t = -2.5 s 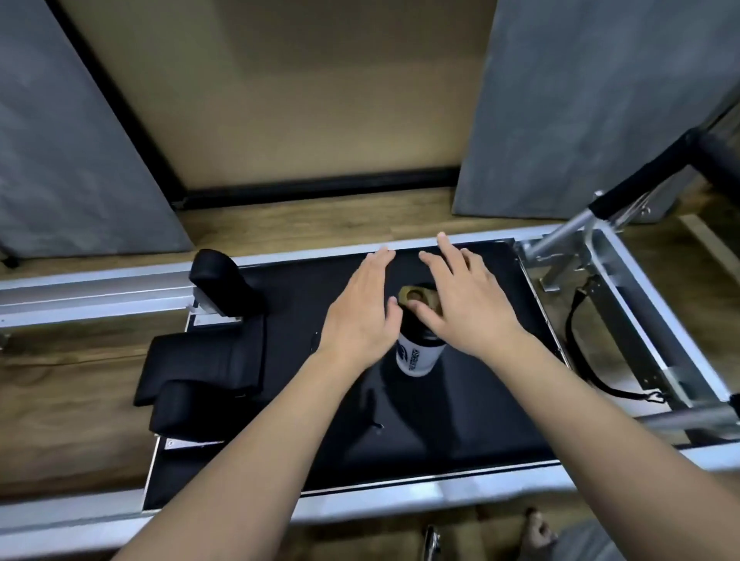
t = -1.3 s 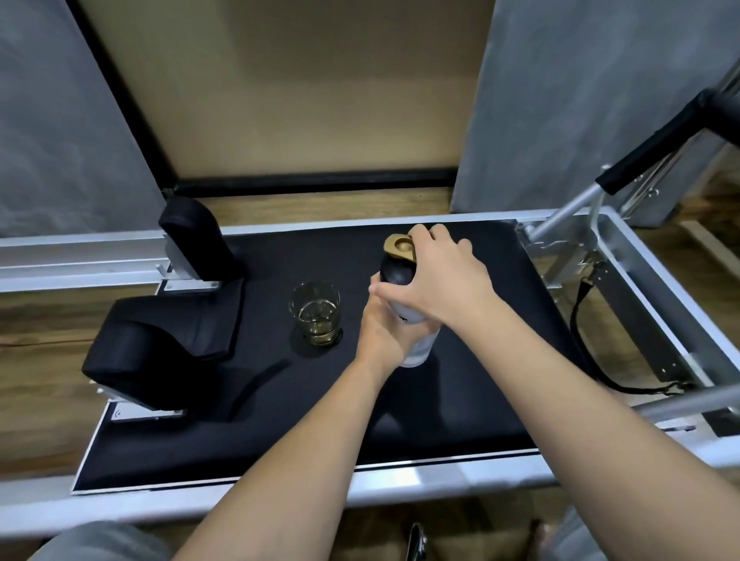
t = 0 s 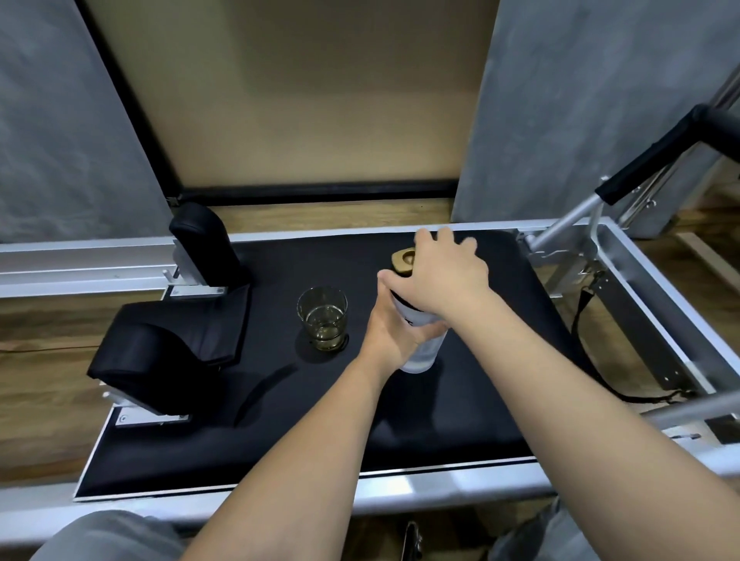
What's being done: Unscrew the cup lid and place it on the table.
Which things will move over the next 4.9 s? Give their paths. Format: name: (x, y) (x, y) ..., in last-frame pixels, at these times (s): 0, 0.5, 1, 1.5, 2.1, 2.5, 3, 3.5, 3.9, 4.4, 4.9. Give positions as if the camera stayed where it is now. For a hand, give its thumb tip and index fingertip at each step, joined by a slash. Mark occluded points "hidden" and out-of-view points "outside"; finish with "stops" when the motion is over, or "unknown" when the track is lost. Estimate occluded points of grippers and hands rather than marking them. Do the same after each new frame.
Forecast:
black shaker lid with gold cap: (422, 275) (434, 286) (434, 282) (437, 282) (433, 285) (432, 289) (424, 283) (424, 285) (433, 287) stops
left hand: (455, 318)/(412, 278) (443, 314)/(419, 283) (452, 335)/(422, 287) (454, 339)/(424, 294) (450, 335)/(417, 290) (442, 342)/(411, 296) (442, 330)/(413, 288) (428, 340)/(411, 296) (448, 340)/(409, 290) (453, 341)/(399, 293) (434, 346)/(407, 292)
right hand: (378, 273)/(420, 247) (378, 256)/(433, 237) (392, 288)/(418, 235) (410, 308)/(416, 252) (400, 290)/(422, 248) (404, 308)/(406, 264) (390, 302)/(414, 258) (386, 298)/(415, 259) (384, 261)/(431, 242) (385, 280)/(409, 248) (385, 290)/(406, 249)

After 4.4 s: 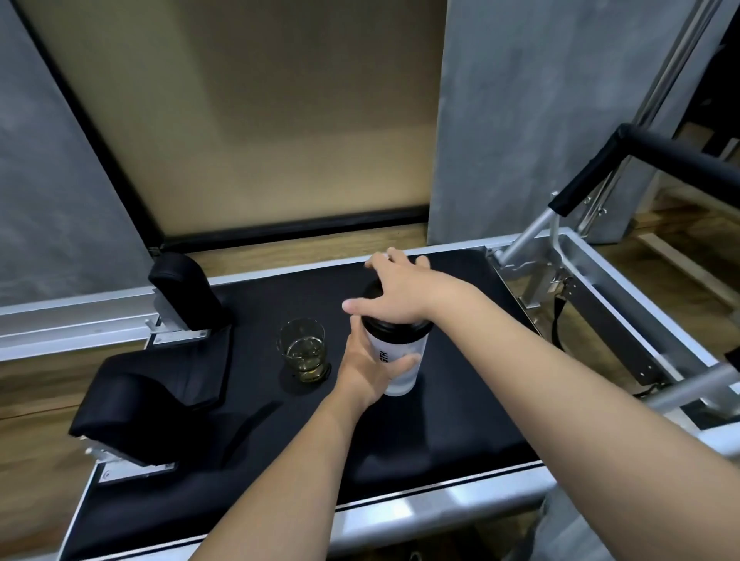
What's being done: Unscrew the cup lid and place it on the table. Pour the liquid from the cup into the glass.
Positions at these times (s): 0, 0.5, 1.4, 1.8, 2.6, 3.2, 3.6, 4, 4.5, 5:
translucent plastic shaker cup: (398, 354) (399, 355) (398, 354) (398, 355) (396, 349) (398, 339) (397, 336) (396, 336) (389, 342) (373, 370)
black shaker lid with gold cap: (397, 310) (393, 306) (393, 306) (389, 306) (393, 288) (465, 307) (451, 350) (454, 355) (460, 363) (460, 363)
left hand: (423, 358)/(372, 318) (409, 366)/(379, 316) (419, 357)/(374, 321) (416, 358)/(380, 314) (415, 356)/(376, 325) (418, 358)/(377, 322) (416, 355)/(379, 317) (416, 357)/(380, 318) (406, 344)/(368, 317) (376, 345)/(350, 342)
right hand: (351, 307)/(374, 275) (352, 316)/(370, 277) (360, 314)/(366, 289) (357, 331)/(357, 286) (372, 314)/(379, 266) (487, 281)/(453, 296) (463, 328)/(456, 350) (461, 343)/(478, 344) (385, 388)/(403, 319) (363, 416)/(382, 341)

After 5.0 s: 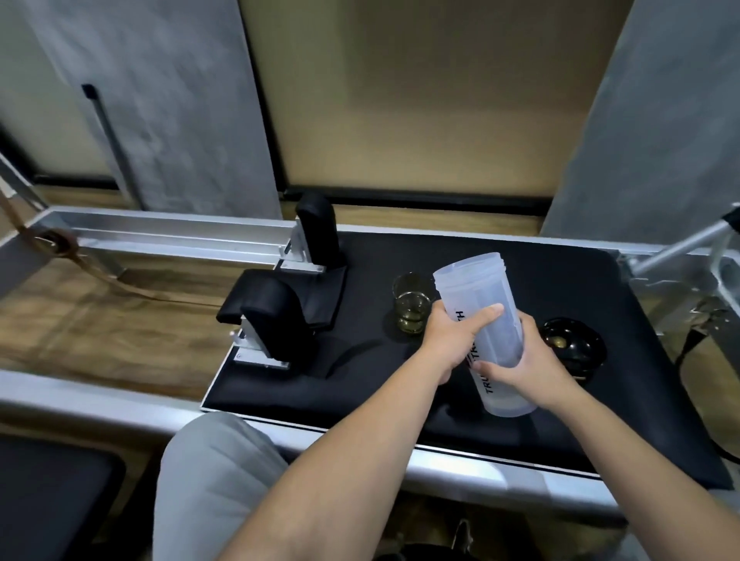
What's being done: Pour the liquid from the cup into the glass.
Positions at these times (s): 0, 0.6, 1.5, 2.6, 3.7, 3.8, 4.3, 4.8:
translucent plastic shaker cup: (488, 333) (478, 337) (488, 325) (488, 320) (490, 317) (491, 318) (492, 316) (490, 310)
left hand: (500, 310)/(466, 304) (479, 314)/(463, 314) (475, 305)/(469, 308) (471, 298)/(470, 307) (469, 292)/(470, 308) (470, 292)/(470, 309) (470, 291)/(473, 309) (467, 285)/(469, 305)
right hand: (472, 370)/(502, 310) (473, 376)/(486, 310) (481, 360)/(491, 300) (483, 355)/(491, 299) (484, 347)/(490, 296) (485, 348)/(490, 296) (486, 346)/(492, 298) (484, 341)/(492, 291)

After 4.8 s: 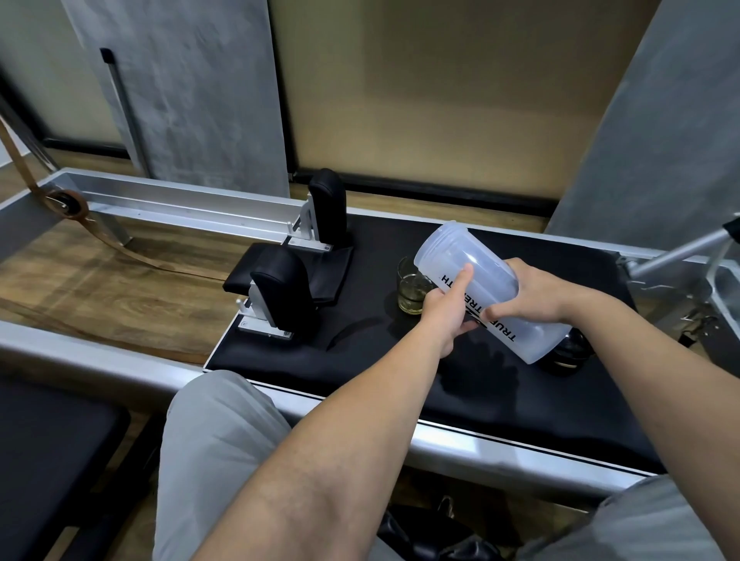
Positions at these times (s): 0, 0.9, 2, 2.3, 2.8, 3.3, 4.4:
translucent plastic shaker cup: (490, 293) (490, 286) (492, 282) (493, 281) (495, 279) stops

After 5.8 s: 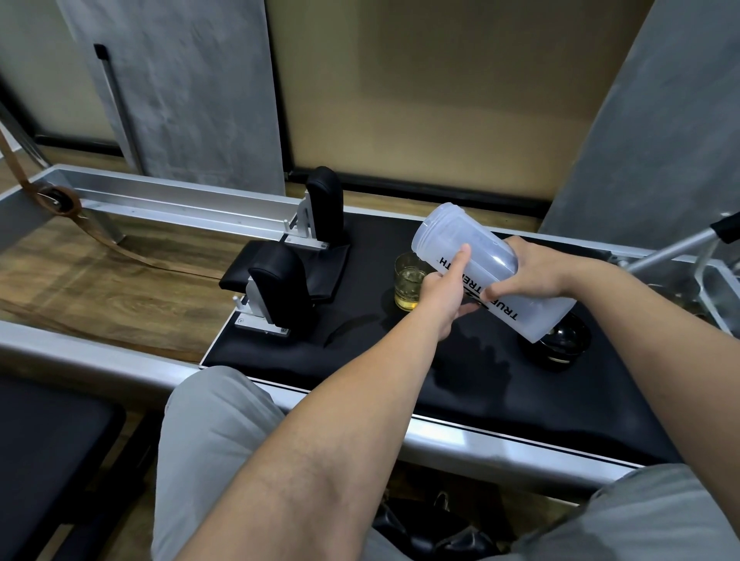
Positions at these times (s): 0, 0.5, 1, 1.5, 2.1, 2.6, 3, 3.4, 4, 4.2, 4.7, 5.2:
left hand: (467, 248)/(468, 269) (467, 247)/(466, 268) (469, 246)/(469, 268) (466, 244)/(466, 266) (465, 245)/(467, 266) (465, 245)/(468, 266) (465, 246)/(468, 269) (466, 248)/(467, 269) (465, 250)/(467, 271) (464, 252)/(464, 272) (476, 248)/(464, 252) (500, 283)/(464, 249)

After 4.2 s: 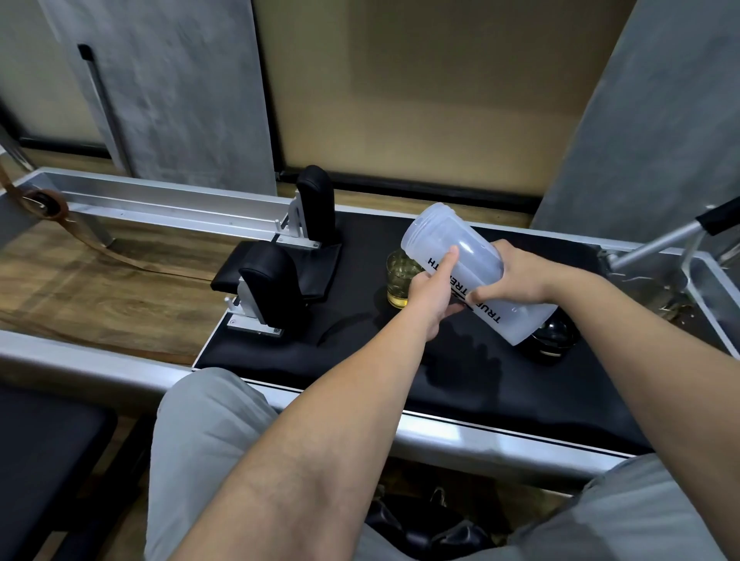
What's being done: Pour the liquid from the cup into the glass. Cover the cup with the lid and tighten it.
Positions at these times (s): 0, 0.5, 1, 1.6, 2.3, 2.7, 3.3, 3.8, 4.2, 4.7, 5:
translucent plastic shaker cup: (478, 273) (474, 262) (481, 262) (501, 282) (503, 284) (503, 284) (510, 283) stops
black shaker lid with gold cap: (550, 334) (550, 334) (550, 334) (550, 334) (555, 324) (550, 324) (610, 232) (598, 180) (595, 168) (614, 163) (572, 218)
left hand: (454, 249)/(456, 269) (466, 244)/(455, 249) (490, 279)/(454, 245) (509, 299)/(477, 262) (509, 304)/(477, 265) (508, 304)/(476, 266) (551, 275)/(493, 211) (547, 182)/(533, 161) (538, 183)/(538, 181) (535, 190)/(529, 180) (542, 277)/(490, 224)
right hand: (468, 303)/(483, 262) (459, 298)/(484, 253) (474, 292)/(482, 247) (492, 307)/(516, 274) (518, 344)/(562, 300) (519, 332)/(566, 306) (569, 255)/(635, 206) (560, 213)/(622, 145) (591, 176)/(606, 161) (604, 162)/(604, 152) (534, 246)/(552, 189)

